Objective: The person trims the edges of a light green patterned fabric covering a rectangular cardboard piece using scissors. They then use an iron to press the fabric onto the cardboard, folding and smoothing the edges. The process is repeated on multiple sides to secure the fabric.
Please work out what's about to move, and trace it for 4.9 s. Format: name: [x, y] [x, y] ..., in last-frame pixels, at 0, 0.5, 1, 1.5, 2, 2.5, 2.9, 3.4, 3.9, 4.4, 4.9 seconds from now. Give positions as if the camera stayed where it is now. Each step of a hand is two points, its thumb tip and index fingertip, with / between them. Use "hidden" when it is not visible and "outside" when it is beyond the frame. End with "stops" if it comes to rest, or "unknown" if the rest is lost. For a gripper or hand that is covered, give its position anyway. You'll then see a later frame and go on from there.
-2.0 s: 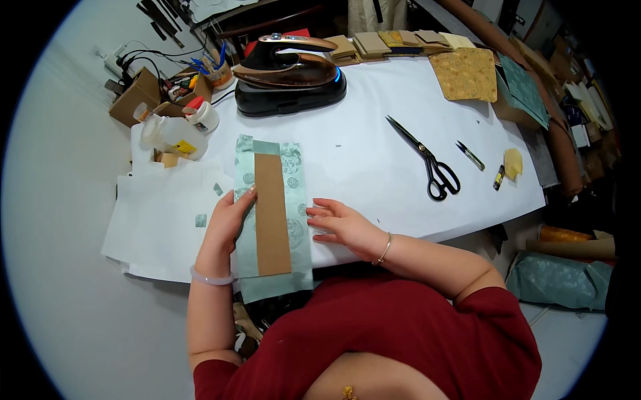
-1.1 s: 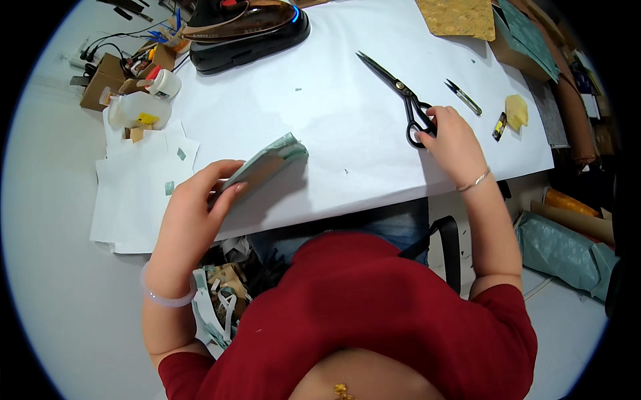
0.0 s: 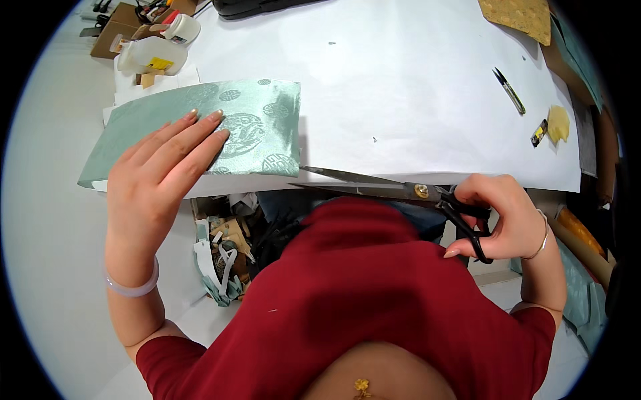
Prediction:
cardboard covered in light green patterned fabric: [200, 130] [215, 137] [217, 143] [207, 141] [198, 140] [184, 137] [173, 174] [200, 185] [202, 182] [207, 182] [203, 176]
large black tailor's scissors: [416, 191] [410, 207] [407, 219] [402, 217] [396, 213] [385, 205] [345, 169] [308, 162] [298, 151] [293, 142] [293, 134]
left hand: [202, 158]/[218, 130] [218, 162]/[231, 141] [217, 160]/[228, 148] [203, 163]/[214, 144] [197, 162]/[207, 143] [187, 158]/[197, 145] [161, 178]/[158, 141] [175, 187]/[179, 151] [185, 185]/[189, 150] [190, 184]/[197, 149] [186, 176]/[195, 152]
right hand: [449, 259]/[470, 210] [448, 272]/[466, 220] [451, 280]/[468, 227] [448, 278]/[466, 227] [443, 273]/[465, 223] [435, 276]/[459, 219] [387, 253]/[409, 194] [350, 241]/[367, 189] [341, 233]/[354, 178] [335, 226]/[348, 173] [333, 213]/[347, 170]

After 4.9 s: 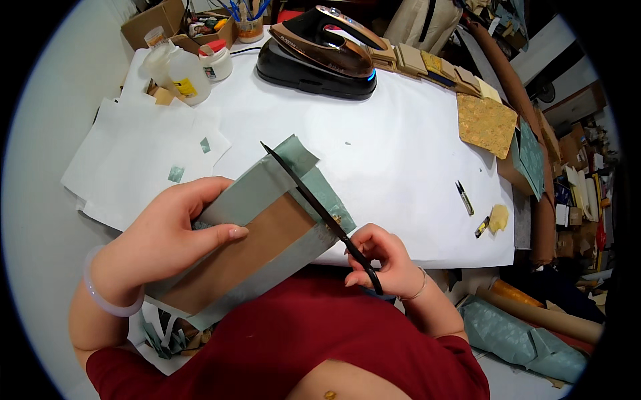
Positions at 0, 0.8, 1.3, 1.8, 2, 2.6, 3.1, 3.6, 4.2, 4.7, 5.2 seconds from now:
cardboard covered in light green patterned fabric: [255, 238] [234, 216] [217, 194] [222, 224] [223, 226] [221, 228] [226, 238] [229, 243] [231, 244] [227, 243] [231, 214]
large black tailor's scissors: [330, 221] [361, 186] [366, 239] [364, 255] [364, 257] [371, 258] [369, 263] [371, 264] [371, 259] [371, 254] [353, 215]
left hand: [241, 233]/[245, 211] [222, 211]/[226, 188] [195, 203]/[214, 183] [202, 233]/[225, 216] [203, 235]/[226, 217] [199, 237]/[222, 221] [198, 245]/[220, 231] [199, 249]/[222, 235] [201, 250]/[223, 237] [199, 251]/[221, 236] [206, 216]/[208, 183]
right hand: [344, 285]/[355, 253] [360, 246]/[373, 226] [379, 288]/[401, 253] [384, 302]/[403, 263] [384, 305]/[402, 264] [388, 306]/[407, 265] [387, 308]/[405, 267] [391, 306]/[407, 266] [393, 298]/[413, 261] [393, 292]/[412, 258] [370, 275]/[396, 239]

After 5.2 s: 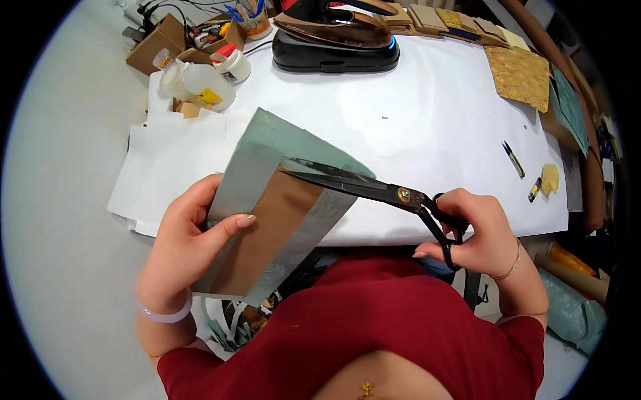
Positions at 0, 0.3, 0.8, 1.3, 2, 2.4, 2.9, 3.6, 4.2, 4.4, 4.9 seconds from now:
cardboard covered in light green patterned fabric: [272, 212] [276, 205] [287, 214] [291, 208] [294, 204] [296, 203] [298, 201] [269, 193] [343, 146] [345, 135] [379, 182]
large black tailor's scissors: [399, 195] [394, 190] [388, 189] [385, 180] [382, 177] [380, 175] [380, 173] [421, 160] [442, 84] [436, 76] [447, 108]
left hand: [248, 219]/[245, 186] [242, 212]/[235, 178] [250, 220]/[243, 181] [253, 219]/[246, 177] [262, 215]/[258, 176] [266, 215]/[262, 175] [266, 212]/[265, 178] [239, 173]/[239, 144] [313, 81]/[314, 60] [310, 65]/[314, 59] [318, 117]/[359, 145]
right hand: [421, 257]/[445, 216] [412, 253]/[441, 212] [406, 247]/[432, 211] [401, 232]/[428, 202] [394, 239]/[427, 200] [392, 234]/[423, 198] [394, 229]/[422, 197] [425, 196]/[427, 198] [413, 124]/[418, 125] [411, 108]/[415, 115] [435, 150]/[451, 117]

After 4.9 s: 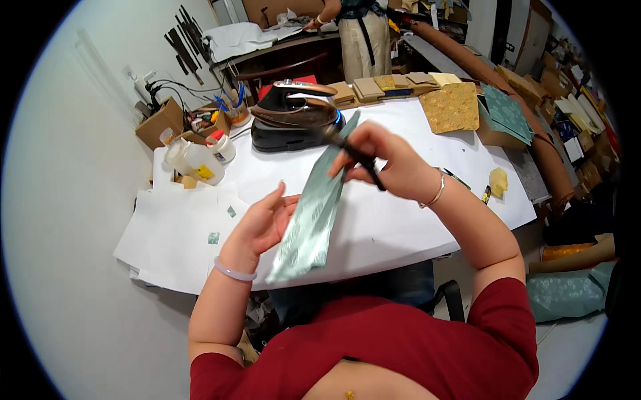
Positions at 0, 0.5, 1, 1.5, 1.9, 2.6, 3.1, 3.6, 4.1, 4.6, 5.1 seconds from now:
cardboard covered in light green patterned fabric: [316, 205] [251, 150] [210, 149] [209, 156] [215, 152] [213, 148] [200, 154] [195, 154] [209, 149] stops
large black tailor's scissors: [349, 148] [395, 165] [336, 234] [325, 239] [321, 235] [321, 238] [298, 236] [297, 236] [313, 234] [318, 234] [318, 232]
left hand: [282, 180]/[314, 198] [240, 136]/[274, 121] [198, 135]/[209, 111] [193, 136]/[202, 112] [200, 127]/[211, 109] [197, 129]/[207, 106] [202, 132]/[214, 140] [193, 129]/[211, 129] [192, 133]/[207, 108] [194, 123]/[206, 129] [190, 133]/[203, 108]
right hand: [348, 177]/[351, 153] [385, 219]/[393, 196] [342, 281]/[355, 246] [331, 285]/[343, 251] [328, 285]/[337, 245] [327, 286]/[337, 246] [317, 276]/[324, 246] [310, 276]/[318, 244] [320, 277]/[331, 247] [324, 276]/[334, 245] [324, 273]/[334, 245]

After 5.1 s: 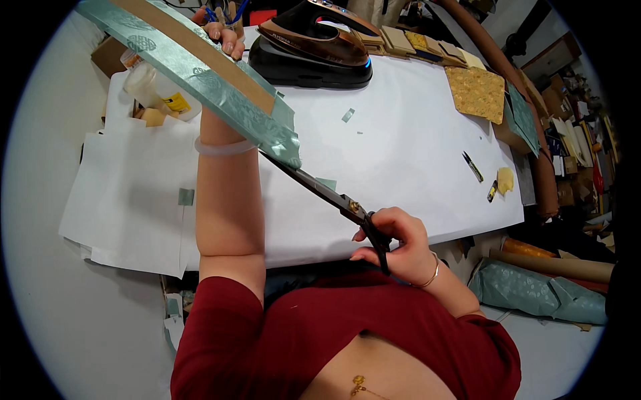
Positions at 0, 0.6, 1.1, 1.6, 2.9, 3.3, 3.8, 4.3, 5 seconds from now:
cardboard covered in light green patterned fabric: [200, 66] [198, 64] [231, 71] [246, 89] [256, 107] [258, 108] [260, 111] [261, 111] [254, 86]
large black tailor's scissors: [350, 207] [347, 206] [364, 207] [348, 198] [318, 204] [318, 204] [318, 208] [317, 210] [308, 189]
left hand: [171, 41]/[201, 6] [172, 41]/[206, 5] [250, 16]/outside [281, 19]/[352, 7] [328, 17]/[403, 14] [332, 17]/[408, 18] [343, 12]/[420, 19] [338, 6]/[417, 14] [279, 7]/[366, 5]
right hand: [354, 260]/[371, 227] [355, 263]/[371, 228] [410, 275]/[396, 222] [407, 262]/[387, 211] [398, 273]/[368, 204] [393, 268]/[370, 207] [403, 271]/[366, 209] [396, 270]/[367, 211] [373, 244]/[366, 199]

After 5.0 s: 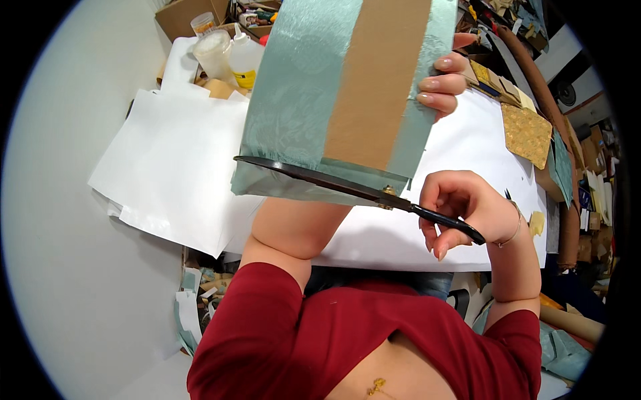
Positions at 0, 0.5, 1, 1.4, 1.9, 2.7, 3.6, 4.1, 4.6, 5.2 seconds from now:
cardboard covered in light green patterned fabric: [353, 85] [278, 57] [282, 57] [286, 60] [273, 68] [289, 73] [283, 91] [301, 87] [435, 194] [455, 263]
large black tailor's scissors: [386, 198] [446, 203] [401, 255] [398, 255] [395, 259] [397, 264] [383, 270] [454, 204] [509, 186] [502, 205]
left hand: [392, 16]/[471, 41] [284, 10]/outside [265, 15]/outside [270, 12]/outside [277, 13]/outside [283, 9]/outside [290, 2]/outside [327, 16]/outside [448, 173]/[460, 143] [411, 247]/[412, 247]
right hand: [439, 261]/[435, 218] [460, 257]/[465, 234] [446, 310]/[421, 282] [446, 308]/[418, 282] [446, 309]/[418, 283] [444, 321]/[423, 288] [422, 322]/[412, 291] [466, 268]/[446, 243] [478, 229]/[474, 224] [494, 245]/[478, 243]

